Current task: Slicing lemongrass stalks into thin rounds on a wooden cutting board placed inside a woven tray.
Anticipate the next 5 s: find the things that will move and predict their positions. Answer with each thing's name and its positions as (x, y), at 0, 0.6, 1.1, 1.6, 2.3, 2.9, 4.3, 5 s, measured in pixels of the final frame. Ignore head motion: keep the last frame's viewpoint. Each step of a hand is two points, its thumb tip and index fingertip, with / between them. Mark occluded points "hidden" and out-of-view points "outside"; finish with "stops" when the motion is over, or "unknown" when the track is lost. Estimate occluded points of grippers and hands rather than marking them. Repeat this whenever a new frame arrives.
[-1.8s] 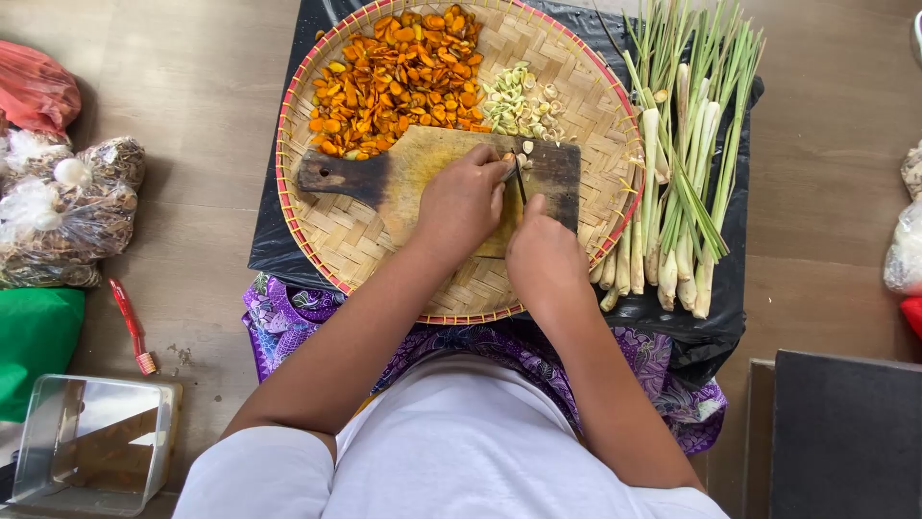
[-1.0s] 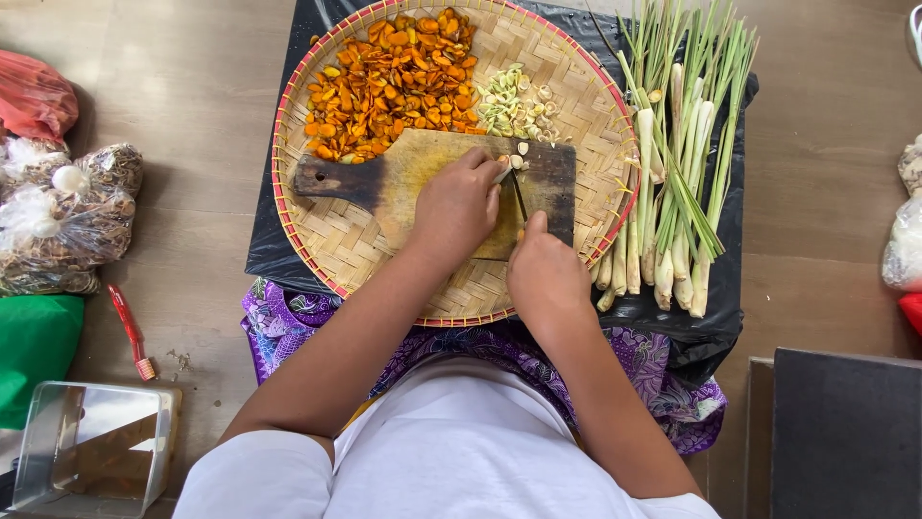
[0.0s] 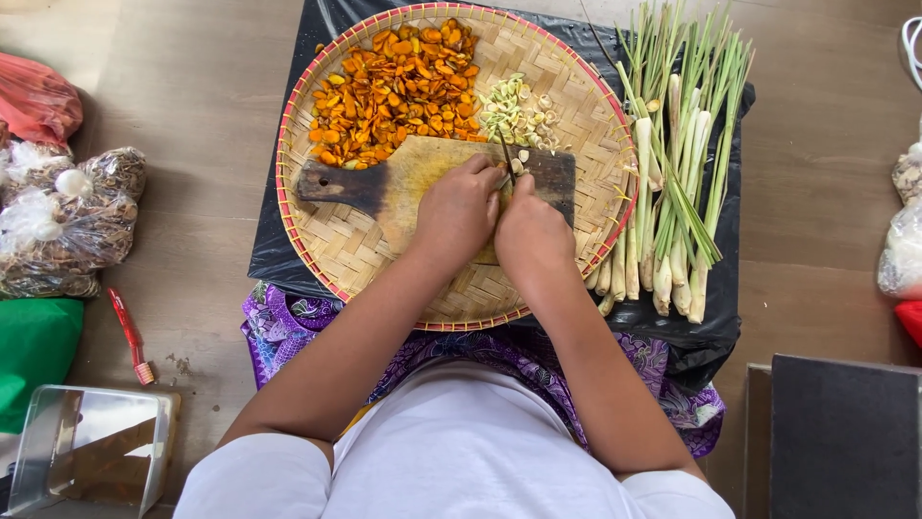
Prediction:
small knife with dark blade and orange handle: (511, 173) (520, 208) (517, 207) (518, 216) (524, 222) (527, 199) stops
left hand: (493, 192)/(501, 179) (496, 194)/(498, 183) (494, 194)/(496, 182) (496, 195)/(498, 179) (492, 192)/(496, 174) (496, 197)/(503, 175) (487, 195)/(495, 158) (488, 195)/(494, 167)
right hand: (507, 205)/(525, 204) (522, 235)/(535, 228) (520, 236)/(533, 229) (527, 257)/(538, 234) (536, 258)/(544, 234) (528, 221)/(539, 230) stops

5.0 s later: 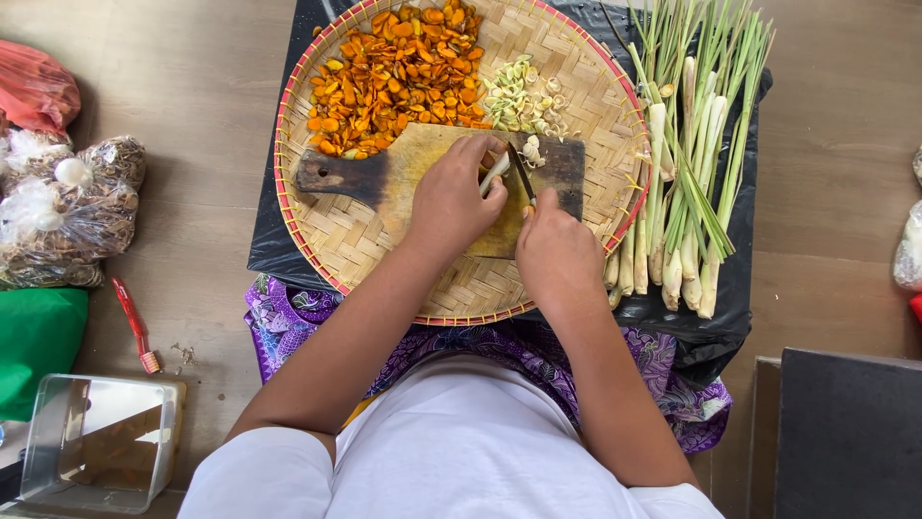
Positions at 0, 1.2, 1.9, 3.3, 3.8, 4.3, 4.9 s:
small knife with dark blade and orange handle: (530, 193) (517, 191) (509, 172) (520, 214) (522, 215) (526, 200) (527, 208)
right hand: (531, 213)/(542, 219) (514, 220)/(532, 208) (515, 212)/(525, 192) (526, 248)/(537, 235) (527, 250)/(542, 230) (527, 218)/(540, 225) (530, 231)/(538, 236)

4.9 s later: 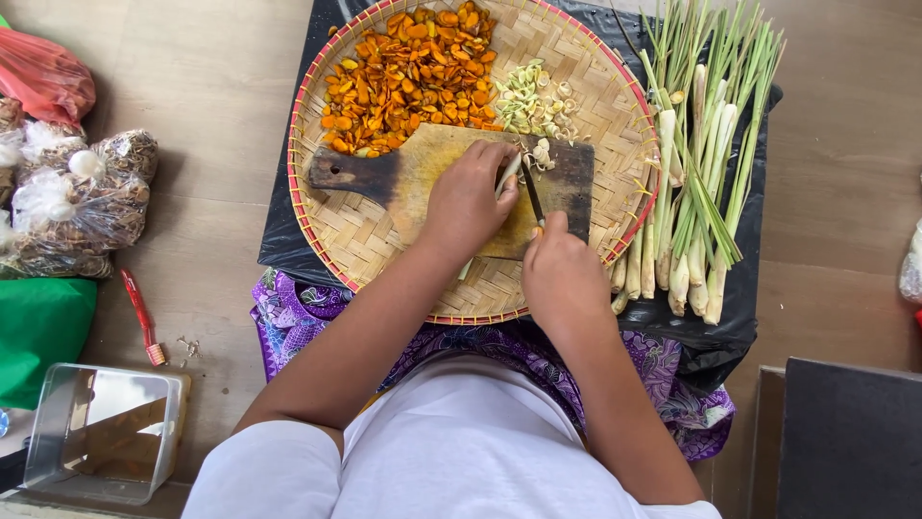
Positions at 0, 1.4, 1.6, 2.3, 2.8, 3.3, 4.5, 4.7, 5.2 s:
small knife with dark blade and orange handle: (537, 211) (532, 198) (528, 185) (527, 193) (542, 195) (542, 197) (533, 199) (529, 182) (537, 196)
left hand: (506, 180)/(510, 155) (508, 186)/(511, 168) (507, 184)/(509, 170) (506, 182)/(508, 169) (516, 186)/(520, 172) (514, 190)/(518, 171) stops
right hand: (540, 233)/(547, 238) (530, 226)/(543, 226) (527, 216)/(540, 206) (529, 220)/(541, 219) (542, 217)/(552, 223) (541, 218)/(549, 225) (531, 237)/(547, 223) (533, 214)/(544, 209) (537, 219)/(546, 224)

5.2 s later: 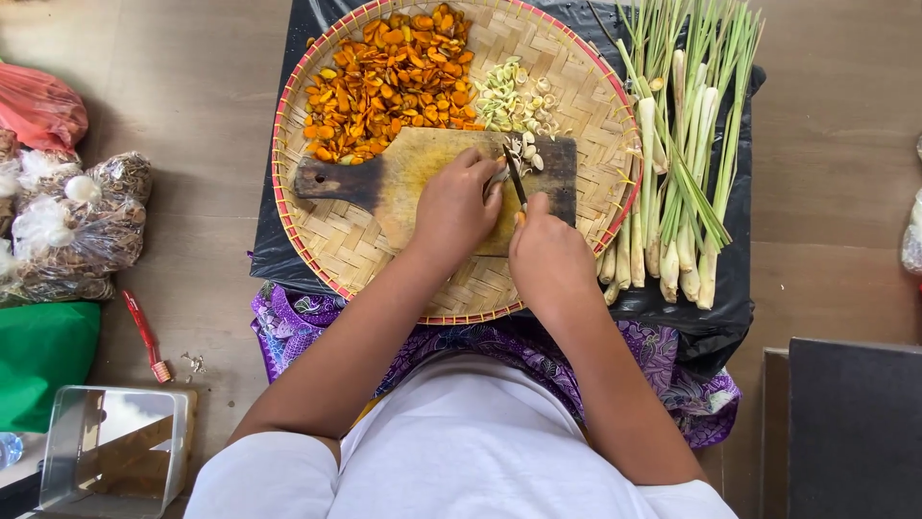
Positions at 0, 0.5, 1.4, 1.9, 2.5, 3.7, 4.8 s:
small knife with dark blade and orange handle: (521, 196) (510, 175) (516, 188) (522, 201) (523, 212) stops
right hand: (523, 218)/(533, 223) (518, 210)/(527, 199) (525, 218)/(540, 194) (523, 225)/(535, 226) (523, 239)/(538, 231) (532, 252)/(548, 219) (532, 243)/(547, 218)

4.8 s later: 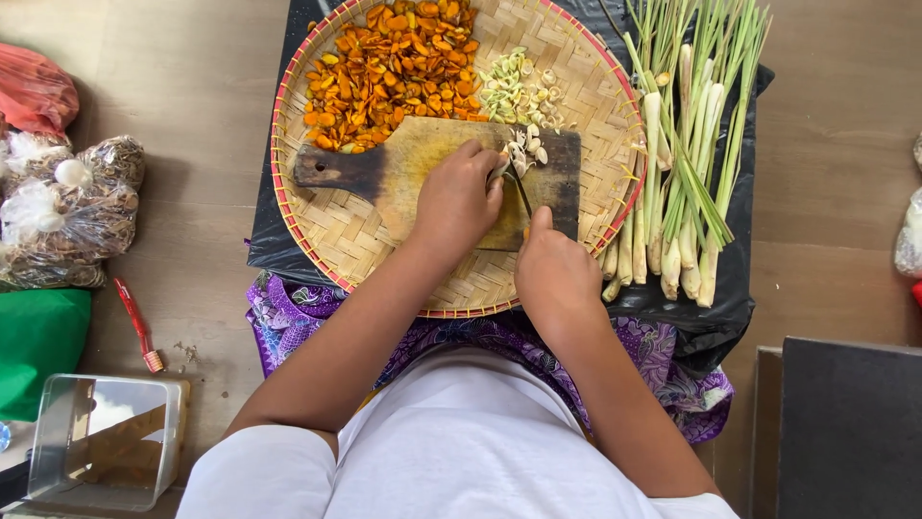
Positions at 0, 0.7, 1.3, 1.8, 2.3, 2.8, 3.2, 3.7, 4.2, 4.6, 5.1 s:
small knife with dark blade and orange handle: (527, 208) (516, 168) (526, 209) (524, 195) (527, 197) (513, 165) (522, 202) (521, 195) (536, 197) (518, 192) (514, 172)
right hand: (535, 238)/(550, 212) (520, 199)/(527, 196) (533, 244)/(547, 219) (530, 224)/(545, 213) (529, 216)/(543, 218) (520, 198)/(529, 187) (536, 242)/(541, 228) (530, 227)/(543, 214) (538, 224)/(549, 226) (523, 224)/(540, 202) (525, 213)/(533, 191)

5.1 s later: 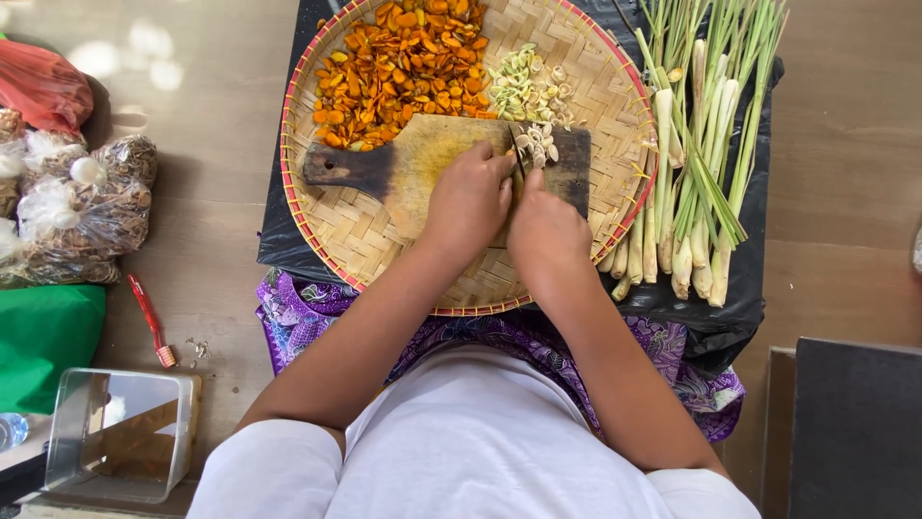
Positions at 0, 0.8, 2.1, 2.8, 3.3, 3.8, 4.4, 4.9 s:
small knife with dark blade and orange handle: (521, 170) (534, 215) (521, 151) (531, 194) (526, 185) (533, 198) (531, 203) (528, 192)
right hand: (531, 211)/(540, 189) (544, 246)/(557, 225) (530, 187)/(533, 175) (532, 218)/(544, 219) (538, 225)/(543, 204) (534, 225)/(546, 224) (543, 242)/(548, 225) (538, 231)/(544, 219)

